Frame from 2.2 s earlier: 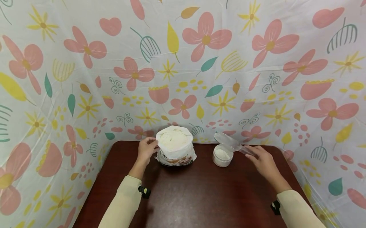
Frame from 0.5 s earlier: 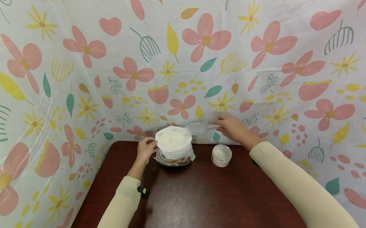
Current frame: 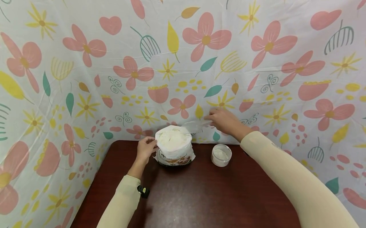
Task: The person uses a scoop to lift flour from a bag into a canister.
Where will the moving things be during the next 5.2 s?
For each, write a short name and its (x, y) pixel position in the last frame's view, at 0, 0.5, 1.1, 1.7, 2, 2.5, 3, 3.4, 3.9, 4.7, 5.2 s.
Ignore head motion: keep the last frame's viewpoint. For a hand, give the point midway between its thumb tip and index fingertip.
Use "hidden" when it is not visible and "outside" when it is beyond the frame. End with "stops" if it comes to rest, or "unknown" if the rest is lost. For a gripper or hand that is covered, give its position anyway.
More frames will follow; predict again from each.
clear plastic scoop: (194, 127) (191, 128) (188, 128) (185, 131) (184, 131) (182, 132) (181, 133) (181, 133) (181, 132) (184, 133) (185, 134)
right hand: (214, 123) (209, 123) (205, 123) (200, 125) (198, 126) (195, 128) (193, 130) (195, 129) (198, 129) (205, 134) (205, 137)

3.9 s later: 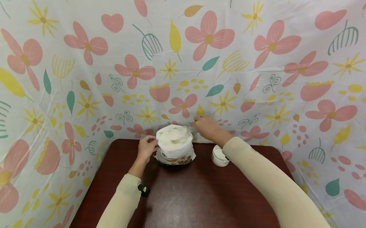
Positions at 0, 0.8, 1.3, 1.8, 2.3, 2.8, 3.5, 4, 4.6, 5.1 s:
clear plastic scoop: (182, 132) (185, 133) (186, 133) (186, 133) (192, 133) (209, 135) (229, 140) (239, 147) (238, 150) (237, 150)
right hand: (199, 128) (206, 134) (206, 136) (207, 137) (215, 137) (230, 140) (251, 148) (262, 152) (260, 152) (257, 151)

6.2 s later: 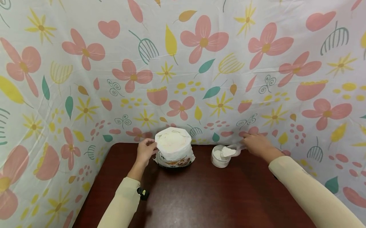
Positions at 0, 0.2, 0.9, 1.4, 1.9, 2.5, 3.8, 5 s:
clear plastic scoop: (232, 151) (232, 150) (230, 150) (230, 148) (232, 147) (231, 147) (229, 151) (209, 132)
right hand: (249, 146) (248, 145) (247, 143) (247, 140) (248, 139) (250, 144) (250, 159) (234, 134)

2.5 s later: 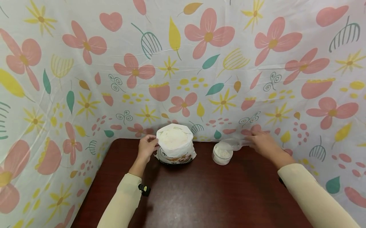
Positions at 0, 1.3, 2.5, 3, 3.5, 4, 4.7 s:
clear plastic scoop: (233, 144) (231, 148) (212, 129) (205, 124) (200, 126) (196, 126) (193, 126)
right hand: (253, 142) (252, 157) (237, 132) (229, 124) (223, 124) (217, 121) (207, 116)

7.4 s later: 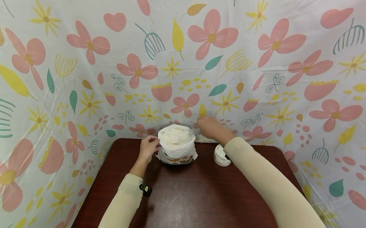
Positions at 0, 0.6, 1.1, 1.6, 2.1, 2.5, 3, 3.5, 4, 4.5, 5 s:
clear plastic scoop: (185, 134) (182, 136) (180, 135) (177, 135) (177, 135) (179, 135) (183, 135) (185, 134) (185, 135) (190, 133) (201, 133)
right hand: (203, 132) (200, 135) (198, 134) (194, 134) (194, 134) (197, 134) (202, 135) (205, 138) (205, 138) (209, 136) (223, 137)

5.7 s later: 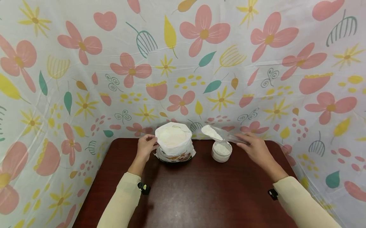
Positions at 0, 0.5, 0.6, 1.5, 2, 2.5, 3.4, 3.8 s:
clear plastic scoop: (217, 134) (230, 140) (231, 142) (237, 147) (236, 147) (235, 147) (231, 146) (232, 145)
right hand: (242, 140) (253, 146) (255, 147) (258, 148) (256, 147) (254, 145) (250, 143) (250, 140)

